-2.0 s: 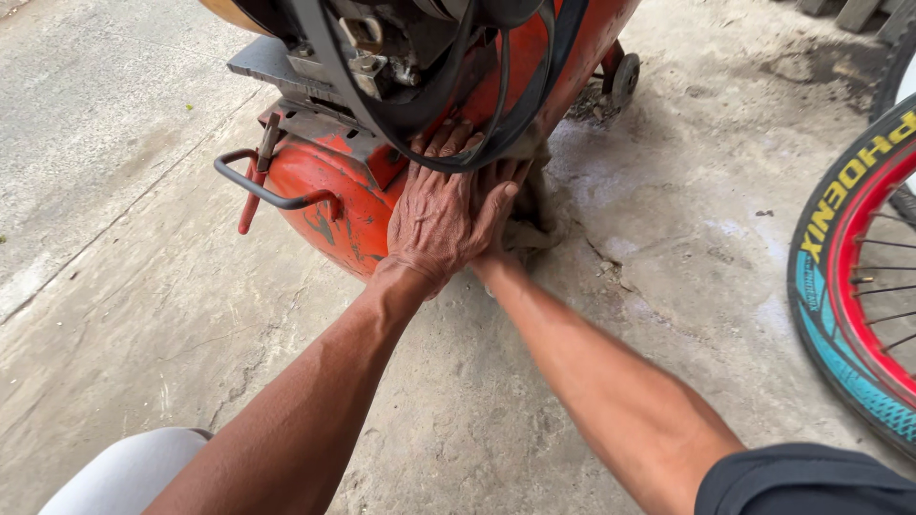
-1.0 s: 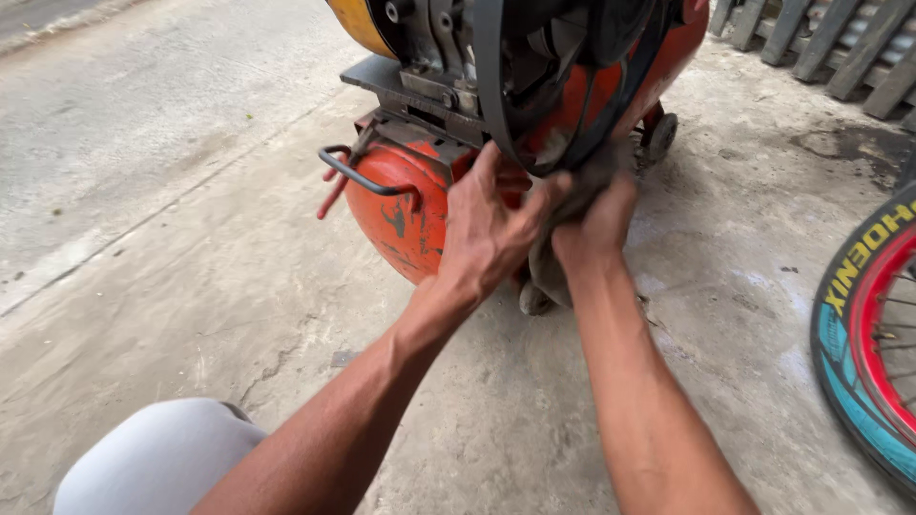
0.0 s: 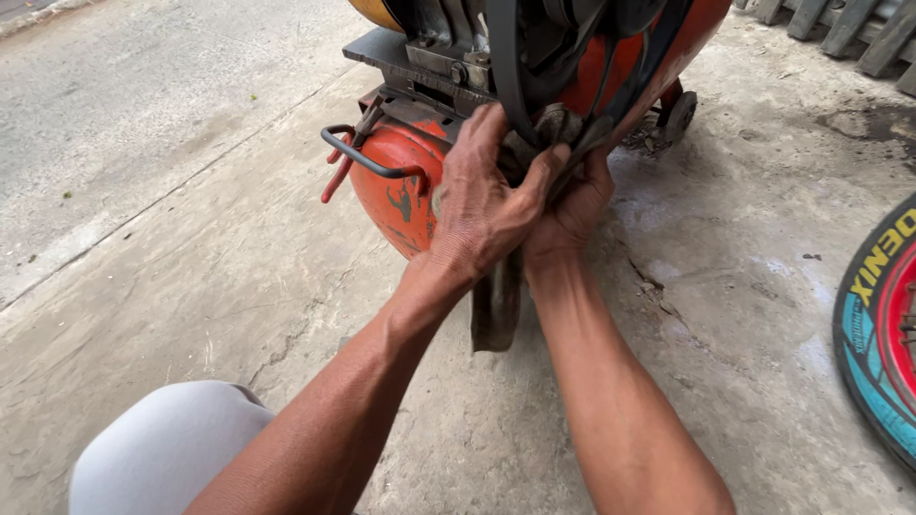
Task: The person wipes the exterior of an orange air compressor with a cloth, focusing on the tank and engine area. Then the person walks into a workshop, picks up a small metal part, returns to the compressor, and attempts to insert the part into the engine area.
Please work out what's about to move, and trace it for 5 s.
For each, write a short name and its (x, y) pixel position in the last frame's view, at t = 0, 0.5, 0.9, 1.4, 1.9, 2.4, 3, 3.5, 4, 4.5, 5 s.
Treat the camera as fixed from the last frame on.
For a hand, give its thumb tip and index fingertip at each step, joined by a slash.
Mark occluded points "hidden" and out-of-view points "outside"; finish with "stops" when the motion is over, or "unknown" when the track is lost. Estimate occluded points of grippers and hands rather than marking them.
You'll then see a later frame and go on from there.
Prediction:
dirty grey-brown cloth: (504, 272) (505, 279) (498, 134) (536, 29) (533, 43) (562, 45) (555, 203) (523, 146) (515, 141) (529, 188) (528, 154)
left hand: (562, 149)/(537, 109) (553, 150)/(510, 117) (524, 142)/(490, 104) (524, 94)/(506, 42) (508, 98)/(493, 56) (507, 99)/(491, 64) (486, 117)/(473, 91) (494, 153)/(483, 128) (503, 168)/(489, 144) (422, 97)/(423, 92) (461, 144)/(457, 124)
right hand: (606, 127)/(578, 114) (583, 123)/(540, 113) (490, 141)/(499, 100) (509, 75)/(528, 62) (480, 101)/(499, 83) (524, 77)/(538, 71) (491, 119)/(509, 101) (467, 203)/(512, 159) (446, 211)/(499, 162) (409, 156)/(431, 117) (504, 177)/(519, 153)

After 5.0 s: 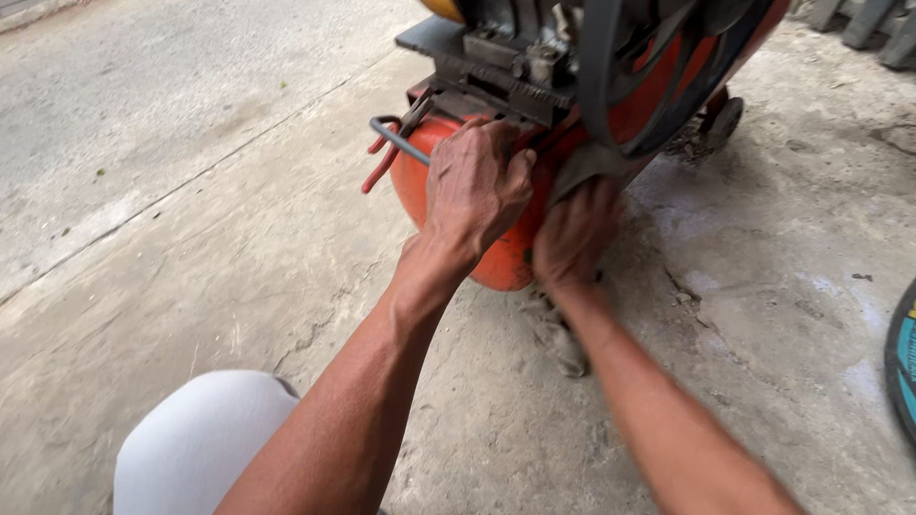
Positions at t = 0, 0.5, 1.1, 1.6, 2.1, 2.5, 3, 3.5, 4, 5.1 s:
dirty grey-brown cloth: (587, 169) (590, 290) (620, 243) (592, 290) (602, 253) (646, 178) (599, 265) (589, 182) (575, 281) (476, 194)
left hand: (528, 155)/(524, 134) (532, 166)/(522, 134) (600, 177)/(599, 157) (598, 191)/(599, 166) (611, 192)/(600, 153) (616, 190)/(594, 147) (600, 210)/(577, 162) (571, 208)/(564, 168) (535, 180)/(540, 164) outside
right hand: (560, 191)/(576, 167) (600, 119)/(632, 93) (543, 174)/(592, 133) (599, 117)/(630, 104) (620, 80)/(652, 59) (603, 105)/(617, 89) (572, 217)/(541, 183) (544, 243)/(520, 223) (511, 237)/(508, 218) outside

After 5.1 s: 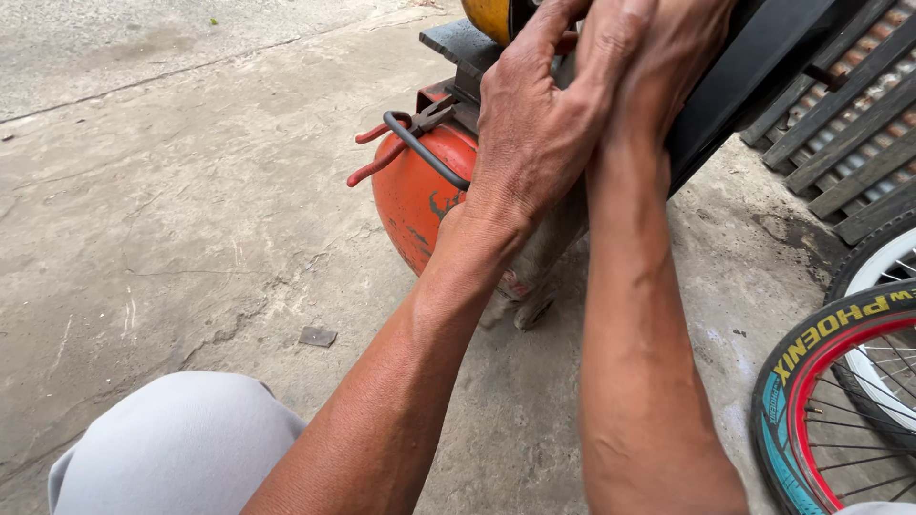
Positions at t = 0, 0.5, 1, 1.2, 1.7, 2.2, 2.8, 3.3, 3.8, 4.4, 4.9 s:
dirty grey-brown cloth: (548, 243) (552, 217) (557, 193) (549, 231) (609, 127) (551, 210) (563, 200) (600, 190) (768, 214) (754, 202) (791, 200)
black plastic fan wheel: (744, 64) (744, 64) (744, 64) (744, 64) (744, 64) (744, 64) (744, 64) (744, 64) (805, 2) (808, 31) (800, 41)
left hand: (633, 22)/outside outside outside outside outside outside outside outside outside outside unknown

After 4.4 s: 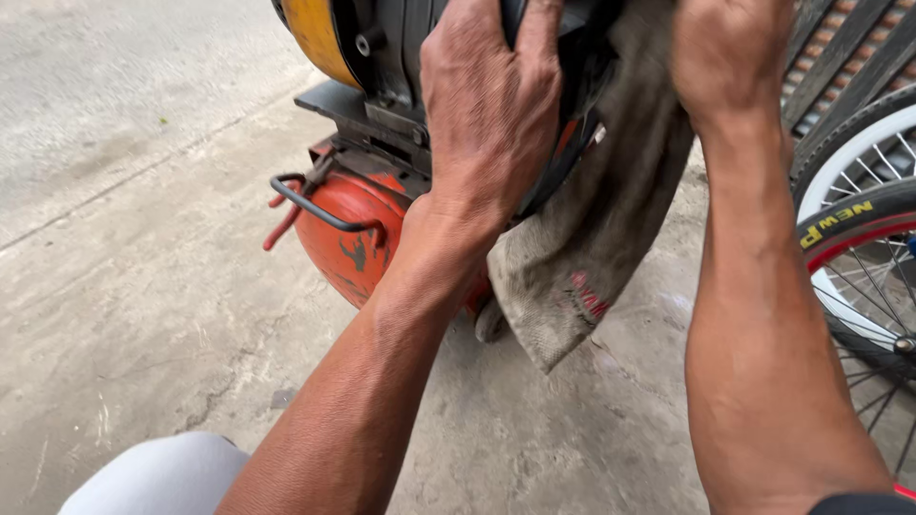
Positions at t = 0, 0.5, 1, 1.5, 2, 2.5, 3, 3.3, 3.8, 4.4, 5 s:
dirty grey-brown cloth: (608, 193) (594, 190) (575, 271) (550, 245) (570, 217) (576, 201) (584, 211) (608, 273) (585, 324) (690, 137) (584, 276)
black plastic fan wheel: (572, 50) (571, 58) (570, 66) (569, 73) (597, 3) outside outside outside outside outside outside
right hand: outside/(689, 32) (670, 20)/(648, 17) (640, 74)/(625, 34) (610, 101)/(605, 75) (597, 91)/(576, 53) (569, 88)/(529, 85) (611, 139)/(607, 86) (611, 168)/(568, 134) (584, 191)/(547, 183) (677, 18)/outside (609, 158)/(602, 123)

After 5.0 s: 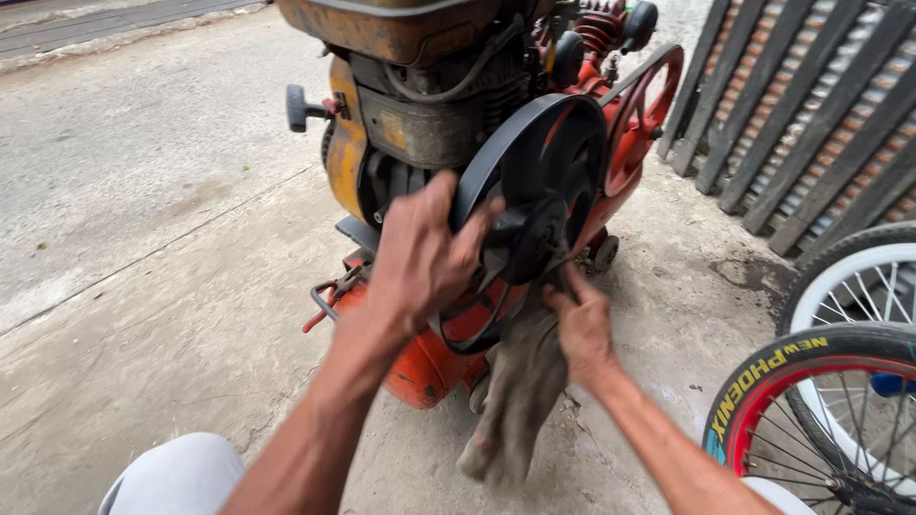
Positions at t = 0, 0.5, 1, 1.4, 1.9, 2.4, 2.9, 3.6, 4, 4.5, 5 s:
dirty grey-brown cloth: (522, 383) (524, 385) (545, 441) (490, 415) (507, 403) (524, 413) (528, 370) (465, 431) (435, 321) outside hidden
black plastic fan wheel: (532, 207) (537, 217) (526, 219) (522, 221) (520, 226) (514, 228) (511, 224) (393, 89) hidden hidden hidden
left hand: (494, 210)/(457, 221) (489, 245)/(458, 264) (464, 271)/(452, 292) (455, 286)/(449, 289) (458, 298)/(469, 307) (455, 300)/(466, 300) (456, 295)/(466, 299) (459, 289)/(458, 278) (431, 277)/(444, 324) outside/(403, 136) unknown
right hand: (544, 296)/(544, 265) (550, 318)/(541, 298) (520, 322)/(544, 326) (497, 326)/(480, 293) (522, 338)/(515, 321) (562, 309)/(562, 286) (542, 330)/(536, 316) (475, 349)/(471, 350) (432, 315)/(439, 311) outside unknown

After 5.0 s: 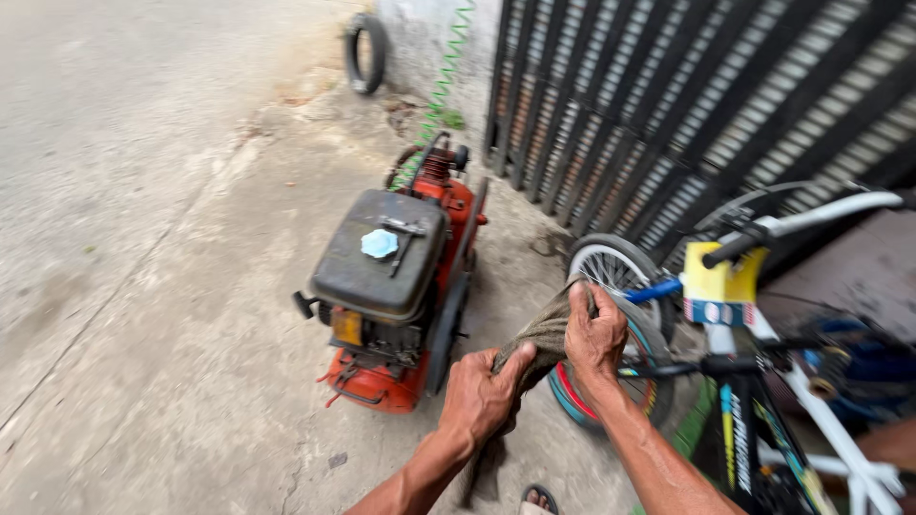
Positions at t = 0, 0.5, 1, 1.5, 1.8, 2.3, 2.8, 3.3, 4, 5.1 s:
dirty grey-brown cloth: (527, 358) (425, 348) (322, 325) (341, 308) (362, 293) (337, 271) (272, 368) outside outside hidden
metal T-handle socket wrench: (402, 236) (402, 236) (402, 236) (416, 227) (419, 226) (379, 220) (238, 303) outside outside hidden
left hand: (525, 351)/(509, 384) (434, 314)/(430, 331) (326, 302)/(326, 320) (340, 278)/(339, 301) (356, 265)/(352, 284) (360, 260)/(323, 229) (269, 315)/(255, 317) (160, 513)/outside outside unknown
right hand: (571, 287)/(574, 292) (499, 309)/(517, 311) (430, 239)/(442, 250) (431, 239)/(435, 246) (435, 238)/(441, 249) (396, 234)/(401, 231) (273, 300)/(281, 305) (146, 511)/(151, 503) outside unknown

